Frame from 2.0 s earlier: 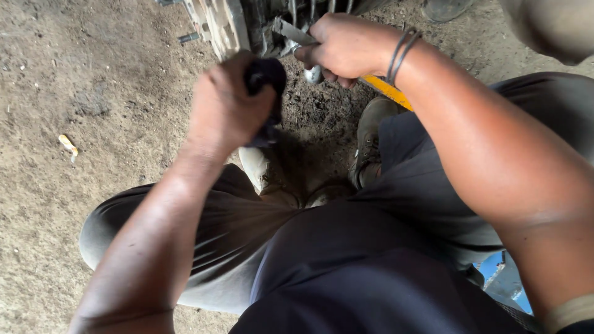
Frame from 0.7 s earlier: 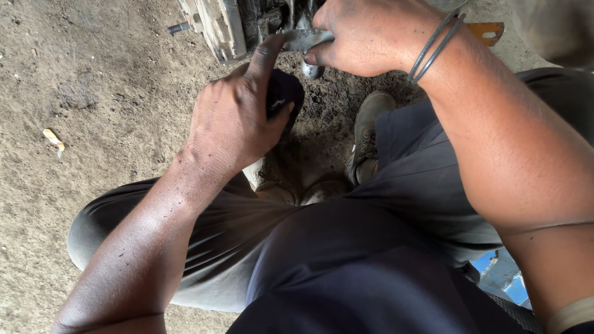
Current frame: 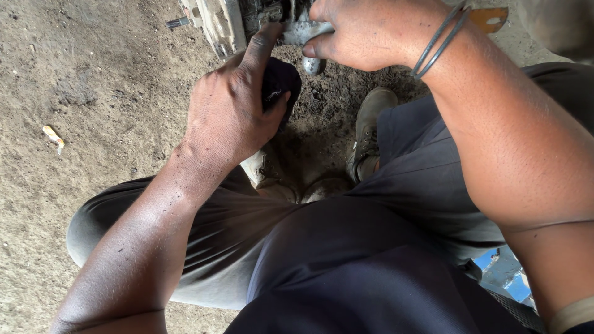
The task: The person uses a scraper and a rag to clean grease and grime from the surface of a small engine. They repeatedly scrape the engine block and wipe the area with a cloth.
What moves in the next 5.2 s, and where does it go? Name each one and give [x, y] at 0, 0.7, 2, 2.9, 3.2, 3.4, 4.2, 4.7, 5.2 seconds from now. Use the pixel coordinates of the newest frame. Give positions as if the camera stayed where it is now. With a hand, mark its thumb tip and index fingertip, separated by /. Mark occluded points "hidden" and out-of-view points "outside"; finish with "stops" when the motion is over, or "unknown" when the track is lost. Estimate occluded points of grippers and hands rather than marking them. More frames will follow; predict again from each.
yellow and steel scraper blade: [388, 27] [397, 15] [382, 29] [378, 31] [382, 52] [392, 36] [341, 58] [368, 13] [373, 12]
dark navy rag: [280, 87] [292, 108] [295, 112] [278, 79] [290, 98] [293, 91] [281, 111] [306, 102] [309, 103]
left hand: [283, 93]/[274, 18] [286, 104]/[281, 85] [287, 112]/[289, 86] [269, 55]/[259, 49] [294, 71]/[285, 60] [293, 66]/[285, 54] [288, 86]/[283, 80] [312, 109]/[302, 90] [314, 113]/[302, 91]
right hand: [307, 50]/[321, 28] [320, 30]/[341, 16] [309, 43]/[323, 20] [322, 38]/[335, 34] [312, 77]/[324, 72] [315, 68]/[327, 62] [308, 43]/[311, 45] [301, 7]/[316, 9] [302, 12]/[315, 11]

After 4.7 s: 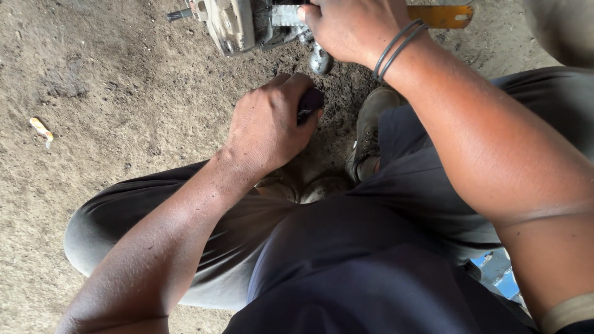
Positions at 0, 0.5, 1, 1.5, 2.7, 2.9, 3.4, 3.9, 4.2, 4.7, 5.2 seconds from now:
yellow and steel scraper blade: [371, 17] [376, 15] [375, 14] [368, 12] [360, 11] [365, 7] [362, 11] [355, 15] [352, 19] [366, 9] [361, 14]
dark navy rag: [309, 104] [312, 106] [313, 105] [315, 112] [320, 117] [320, 119] [322, 120] [316, 123] [313, 122] [315, 121] [312, 117]
left hand: [315, 111]/[305, 92] [317, 115]/[305, 93] [317, 115]/[306, 91] [319, 123]/[309, 98] [319, 133]/[309, 108] [321, 133]/[310, 108] [321, 133]/[310, 109] [308, 133]/[305, 112] [304, 133]/[302, 109] [304, 134]/[303, 109] [303, 130]/[300, 109]
right hand: [304, 9]/[319, 11] [306, 14]/[318, 13] [299, 14]/[319, 16] [291, 17]/[315, 16] [287, 17]/[310, 19] [294, 14]/[314, 18] [289, 14]/[310, 16] [288, 14]/[308, 18] [283, 19]/[308, 23] [286, 13]/[306, 11] [308, 9]/[326, 16]

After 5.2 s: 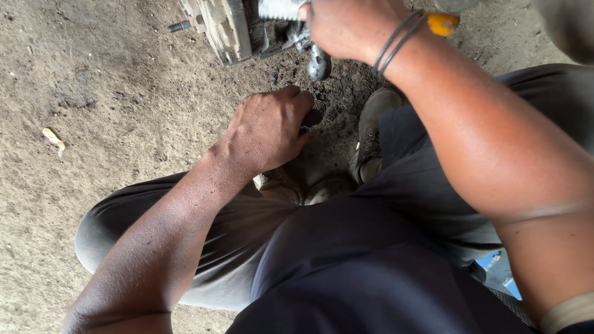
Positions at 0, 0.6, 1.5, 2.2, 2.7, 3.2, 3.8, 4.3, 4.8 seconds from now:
yellow and steel scraper blade: [358, 16] [314, 93] [309, 94] [308, 91] [308, 84] [310, 92] [306, 95] [303, 92] [301, 80]
dark navy rag: [311, 119] [294, 93] [293, 90] [291, 86] [282, 67] [289, 81] [289, 83] [285, 76] [279, 67]
left hand: [303, 131]/[299, 111] [283, 108]/[281, 40] [280, 98]/[285, 28] [267, 96]/[283, 23] [264, 83]/[279, 12] [268, 91]/[282, 18] [273, 90]/[291, 21] [262, 84]/[285, 16] [267, 82]/[278, 2]
right hand: [306, 12]/[324, 19] [309, 60]/[298, 65] [290, 50]/[282, 60] [291, 48]/[280, 59] [290, 34]/[281, 51] [290, 44]/[277, 55] [292, 47]/[280, 62] [286, 36]/[274, 56] [285, 29]/[272, 38]

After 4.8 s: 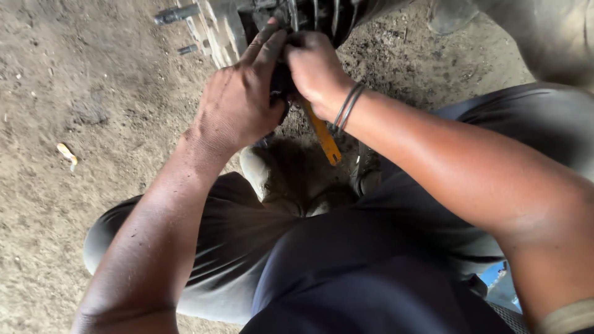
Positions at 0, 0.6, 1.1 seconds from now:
yellow and steel scraper blade: [301, 96] [300, 81] [303, 94]
dark navy rag: [279, 85] [278, 86] [213, 74]
left hand: [269, 99]/[277, 28] [273, 93]/[269, 20] [207, 55]/[200, 26]
right hand: [285, 50]/[273, 58] [288, 50]/[275, 46] [271, 67]/[276, 76]

